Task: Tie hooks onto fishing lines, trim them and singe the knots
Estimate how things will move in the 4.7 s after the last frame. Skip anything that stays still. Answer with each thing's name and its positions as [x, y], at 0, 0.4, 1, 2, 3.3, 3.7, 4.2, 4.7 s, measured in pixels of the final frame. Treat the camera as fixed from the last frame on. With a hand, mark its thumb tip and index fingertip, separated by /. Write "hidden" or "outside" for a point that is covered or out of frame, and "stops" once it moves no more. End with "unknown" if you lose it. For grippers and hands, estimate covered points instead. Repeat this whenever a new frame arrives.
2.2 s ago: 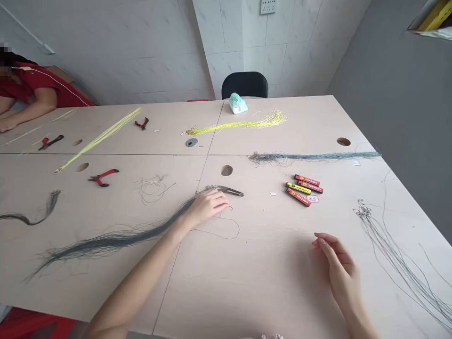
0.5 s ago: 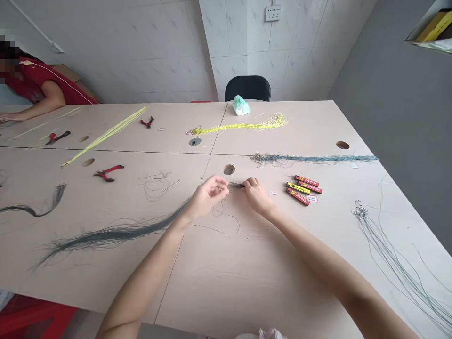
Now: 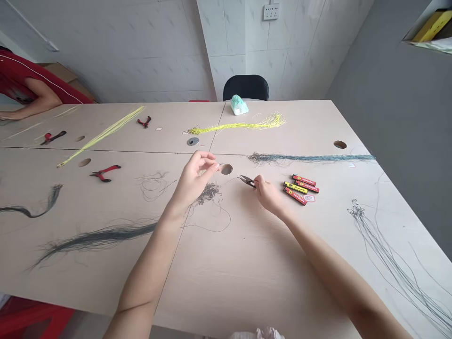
left hand: [218, 165]/[215, 162] [224, 177]/[224, 174] [233, 200]/[233, 198] [233, 182]/[234, 185] [237, 184]/[239, 183] stops
right hand: [260, 187]/[253, 187] [253, 183]/[249, 187] [257, 179]/[253, 183] [255, 180]/[253, 185] [256, 180]/[256, 184] [255, 178]/[255, 184] [253, 180]/[254, 186] [251, 179]/[252, 185]

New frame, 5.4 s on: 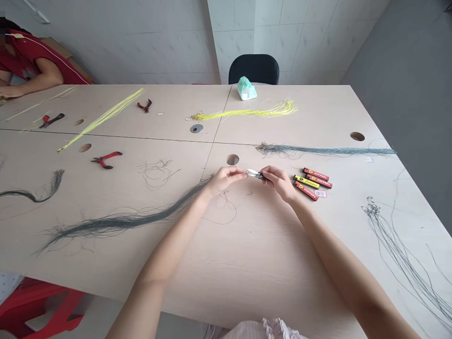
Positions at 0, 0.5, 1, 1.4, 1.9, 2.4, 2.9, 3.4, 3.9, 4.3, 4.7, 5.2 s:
black thread snips: [258, 175] [274, 166] [282, 164] [297, 152] [312, 156] [335, 209] [298, 175] [295, 178] [295, 179] [299, 177] [308, 161] [311, 160]
single gray fishing line with hook: [234, 218] [233, 218] [234, 217] [235, 217] [248, 194] [250, 192] [277, 177] [280, 182] [279, 183] [282, 182] [281, 174] [282, 178]
left hand: [247, 176]/[247, 177] [246, 176]/[243, 178] [246, 175]/[246, 175] [251, 198]/[245, 197] [245, 194]/[248, 196] [253, 192]/[250, 200] [276, 177]/[278, 180] [273, 182]/[280, 184] [277, 183]/[279, 184] [281, 182]/[280, 182] [278, 173]/[278, 174] [276, 177]/[278, 178]
right hand: [261, 172]/[262, 178] [274, 162]/[276, 169] [281, 158]/[283, 167] [297, 148]/[298, 155] [315, 152]/[316, 161] [332, 211]/[333, 218] [289, 175]/[293, 184] [285, 179]/[286, 187] [285, 180]/[287, 189] [289, 178]/[291, 187] [292, 167]/[291, 178] [290, 171]/[293, 183]

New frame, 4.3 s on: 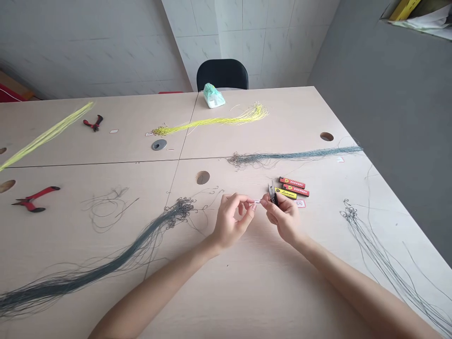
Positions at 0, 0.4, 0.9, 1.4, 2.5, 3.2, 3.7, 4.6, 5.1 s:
black thread snips: [273, 196] [272, 191] [270, 198] [270, 196] hidden [273, 230] [244, 237] [247, 234] [248, 224]
single gray fishing line with hook: [257, 202] [228, 226] [218, 240] [225, 237] [213, 286] hidden outside outside outside
left hand: [253, 205]/[253, 205] [240, 209]/[240, 208] [232, 222]/[235, 224] [234, 222]/[235, 229] [203, 270]/[209, 271] outside [46, 277]/[50, 279] unknown
right hand: [262, 199]/[266, 208] [252, 202]/[257, 211] [245, 217]/[254, 228] [244, 217]/[259, 232] unknown

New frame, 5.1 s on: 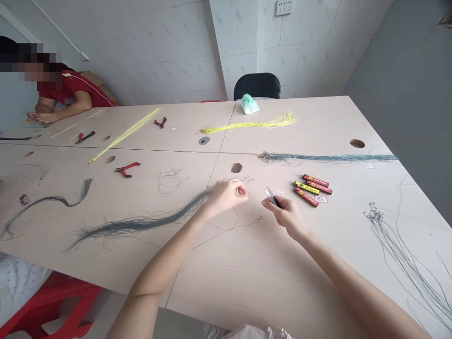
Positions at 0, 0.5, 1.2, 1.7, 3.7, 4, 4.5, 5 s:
black thread snips: [274, 200] [268, 202] [283, 170] [284, 180] [270, 213] [276, 207] [275, 206] [268, 192]
single gray fishing line with hook: [237, 217] [253, 207] [262, 186] [261, 193] [211, 233] [219, 232] stops
single gray fishing line with hook: hidden hidden hidden hidden [239, 188] [239, 188] [247, 180] [242, 177]
left hand: [245, 197]/[244, 199] [251, 207]/[252, 210] [260, 187]/[260, 189] [259, 194]/[258, 195] unknown
right hand: [261, 201]/[270, 209] [255, 204]/[267, 214] [267, 182]/[271, 188] [261, 190]/[271, 203] [260, 219]/[277, 223] [266, 213]/[279, 219] [267, 212]/[277, 217] [259, 200]/[263, 203]

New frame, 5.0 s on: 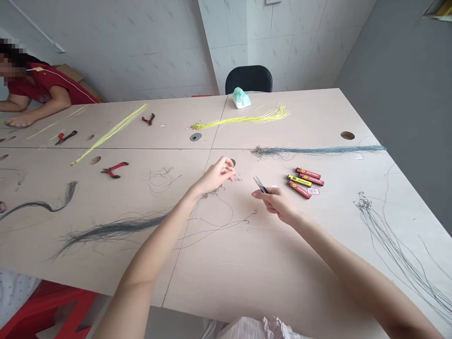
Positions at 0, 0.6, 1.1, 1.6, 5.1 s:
black thread snips: [261, 186] [245, 175] [256, 168] [288, 171] [425, 233]
single gray fishing line with hook: [234, 173] [234, 178] [237, 179] [242, 177] [233, 217]
left hand: [235, 172]/[231, 170] [234, 176]/[230, 172] [234, 181]/[234, 178] [227, 180]/[227, 184] unknown
right hand: [252, 195]/[257, 198] [238, 178]/[237, 183] [244, 174]/[245, 179] [263, 170]/[258, 176] [400, 227]/[391, 228]

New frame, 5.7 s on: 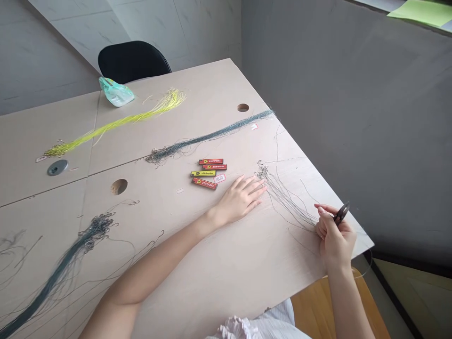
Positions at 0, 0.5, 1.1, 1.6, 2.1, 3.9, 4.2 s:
black thread snips: [341, 215] [312, 218] [298, 210] [298, 210] [298, 210] hidden [304, 206]
small bunch of hooked gray lines: [284, 209] [271, 204] stops
left hand: [260, 201]/[266, 189] [247, 204]/[255, 197] [246, 183]/[250, 183] [250, 183]/[250, 184] [244, 181]/[248, 183] [134, 164]/[141, 163] [140, 162]/[143, 165]
right hand: [319, 207]/[316, 208] [296, 211]/[292, 213] [284, 204]/[281, 206] stops

